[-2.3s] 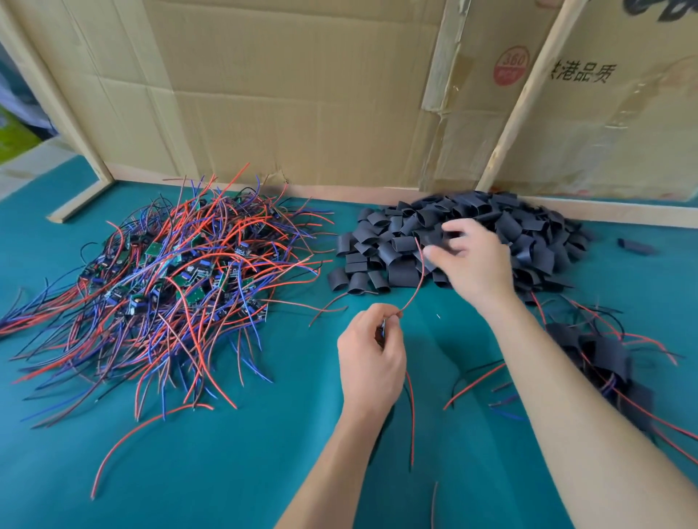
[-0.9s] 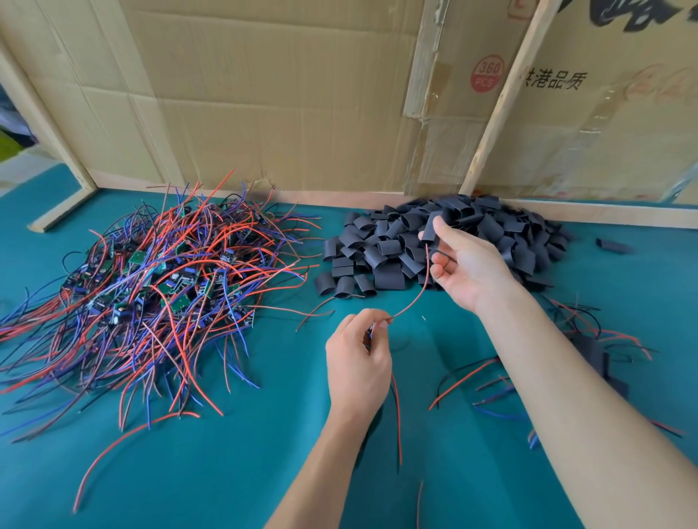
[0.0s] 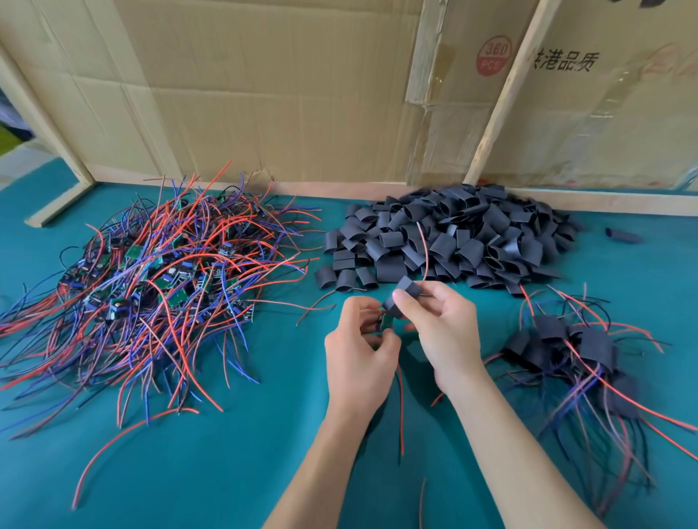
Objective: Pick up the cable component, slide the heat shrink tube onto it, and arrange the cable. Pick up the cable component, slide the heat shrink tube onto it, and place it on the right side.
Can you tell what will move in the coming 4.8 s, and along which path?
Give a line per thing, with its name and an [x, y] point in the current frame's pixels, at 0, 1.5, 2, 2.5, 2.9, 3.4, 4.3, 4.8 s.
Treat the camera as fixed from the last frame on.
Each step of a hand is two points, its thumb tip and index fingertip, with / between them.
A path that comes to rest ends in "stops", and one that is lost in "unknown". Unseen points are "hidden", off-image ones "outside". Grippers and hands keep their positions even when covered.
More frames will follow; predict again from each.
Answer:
small circuit board with wires: [386, 320] [530, 335] stops
black heat shrink tube: [401, 297] [530, 330] stops
small circuit board with wires: hidden hidden hidden [307, 233] [379, 326] [383, 309] [380, 326] [395, 333]
black heat shrink tube: hidden hidden hidden hidden hidden hidden [398, 248] [475, 303]
left hand: [386, 334]/[385, 312] [397, 325]/[400, 336] unknown
right hand: [398, 294]/[404, 288] [588, 273]/[584, 259] [211, 309]/[238, 322] [350, 217]/[338, 236] [405, 339]/[401, 355] [441, 249]/[443, 263] [389, 256]/[387, 252] [468, 291]/[489, 297]

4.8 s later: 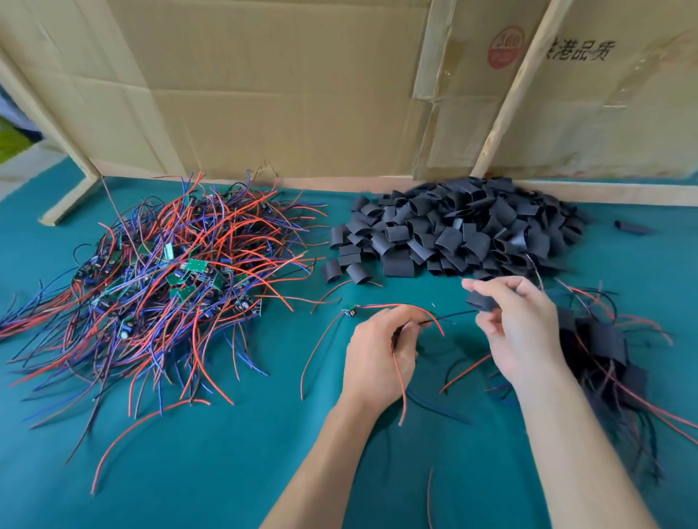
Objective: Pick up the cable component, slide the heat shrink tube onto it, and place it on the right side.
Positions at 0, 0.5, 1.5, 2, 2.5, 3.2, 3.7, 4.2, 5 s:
small circuit board with wires: [401, 329] [388, 320] [392, 326] [397, 323] [406, 315] [408, 324] [410, 324] [563, 305] hidden
black heat shrink tube: [482, 300] [507, 284] [461, 293] [425, 313] [428, 310] [423, 319] [413, 322] [564, 301] hidden
small circuit board with wires: [350, 312] [351, 311] [354, 312] [347, 307] [351, 311] [353, 313] [351, 312] [482, 332] [485, 342]
left hand: [411, 326]/[433, 317] [392, 319]/[409, 322] [404, 321]/[422, 310] [394, 322]/[391, 284] [400, 324]/[409, 312] [403, 332]/[414, 324] [411, 330]/[407, 329] [386, 332]/[381, 302] [431, 338]/[434, 337]
right hand: [474, 288]/[496, 293] [518, 268]/[528, 278] [470, 276]/[474, 280] [431, 295]/[435, 297] [437, 290]/[442, 293] [431, 291]/[440, 306] [411, 298]/[425, 312] [546, 277]/[557, 285] [494, 351]/[486, 339]

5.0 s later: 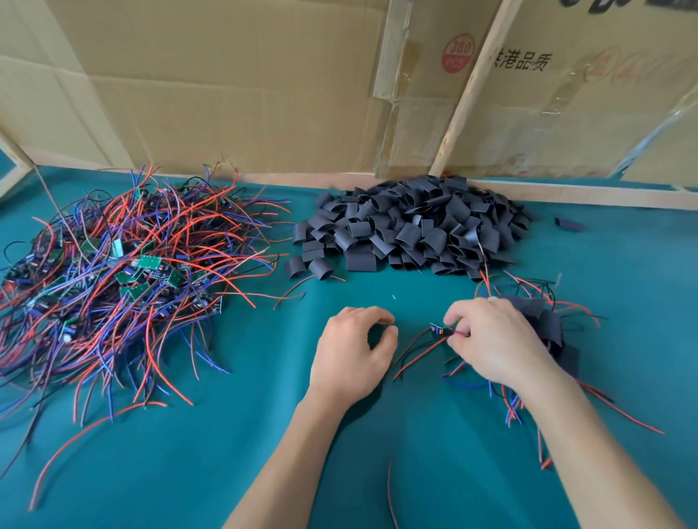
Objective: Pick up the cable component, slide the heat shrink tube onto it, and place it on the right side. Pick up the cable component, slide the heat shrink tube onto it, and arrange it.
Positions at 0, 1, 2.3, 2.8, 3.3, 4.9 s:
small circuit board with wires: [441, 330] [365, 303] [320, 307] [326, 310] [341, 310] [361, 307]
black heat shrink tube: hidden hidden [441, 242] [409, 253] [424, 262] [372, 298]
left hand: [391, 329]/[394, 327] [367, 308]/[376, 302] [325, 299]/[338, 299] [332, 298]/[348, 295] [350, 299]/[364, 295] [350, 317]/[365, 308]
right hand: [448, 338]/[442, 328] [379, 287]/[375, 292] [429, 243]/[439, 233] [408, 248]/[423, 247] [432, 257]/[439, 262] [374, 288]/[378, 284]

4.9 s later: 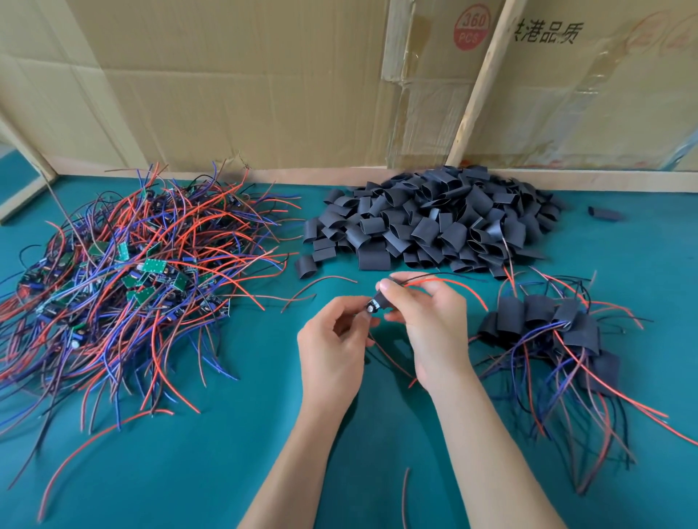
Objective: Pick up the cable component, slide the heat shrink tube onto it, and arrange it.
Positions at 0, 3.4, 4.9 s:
small circuit board with wires: [372, 307] [533, 369] [533, 369]
black heat shrink tube: [384, 297] [533, 366] [533, 366]
small circuit board with wires: hidden [313, 187] [355, 305]
left hand: [361, 317]/[376, 308] [350, 303]/[361, 315] [357, 318]/[365, 294]
right hand: [386, 287]/[390, 282] [307, 198]/[314, 192] [383, 305]/[398, 312]

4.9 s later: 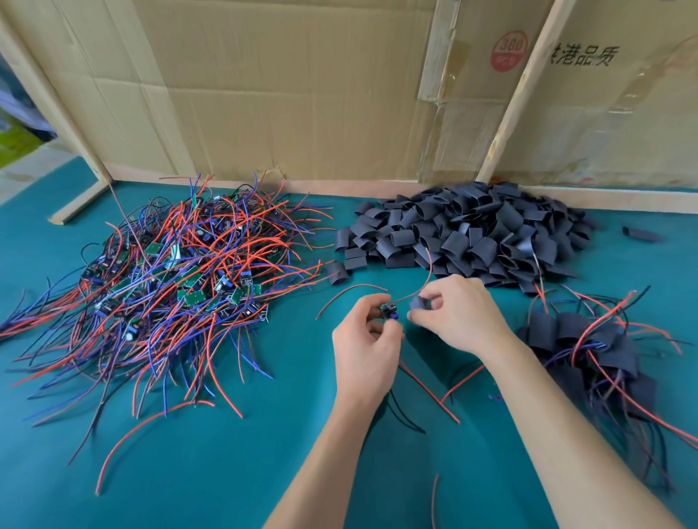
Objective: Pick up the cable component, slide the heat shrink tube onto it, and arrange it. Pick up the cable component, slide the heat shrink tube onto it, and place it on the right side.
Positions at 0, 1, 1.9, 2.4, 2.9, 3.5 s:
small circuit board with wires: [388, 312] [383, 325] [384, 327] [381, 327] [372, 321] [363, 318]
black heat shrink tube: [420, 305] [492, 274] [484, 274] [487, 273] [464, 279] [461, 283]
left hand: [390, 325]/[398, 303] [396, 323]/[404, 319] [396, 324]/[407, 318] [397, 326]/[408, 322] [386, 313]/[392, 307] [369, 308]/[374, 303]
right hand: [413, 314]/[428, 321] [498, 268]/[501, 268] [492, 271]/[494, 269] [493, 269]/[494, 276] [469, 276]/[471, 281] [465, 281]/[467, 280]

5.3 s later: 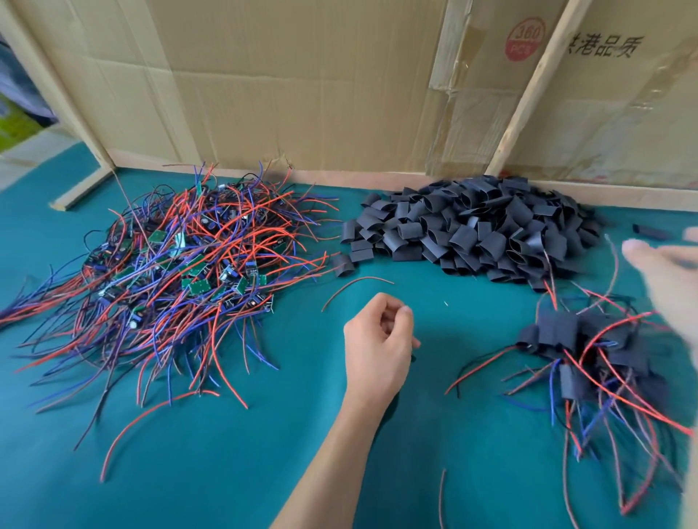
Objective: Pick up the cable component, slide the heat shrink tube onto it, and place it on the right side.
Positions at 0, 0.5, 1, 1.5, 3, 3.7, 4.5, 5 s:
small circuit board with wires: [255, 281] [250, 285] [307, 263] [390, 315] [388, 343] [388, 343] [397, 329] [402, 324]
black heat shrink tube: hidden hidden hidden hidden [474, 228] [414, 306] [412, 310] [405, 315]
small circuit board with wires: hidden hidden [292, 247] [314, 274] stops
right hand: [642, 238]/[661, 240] [282, 290]/[280, 292] [354, 238]/[353, 245] [413, 370]/[432, 388] [487, 213]/[490, 216] [412, 295]/[423, 298] [416, 299]/[419, 297] [414, 307]/[402, 297]

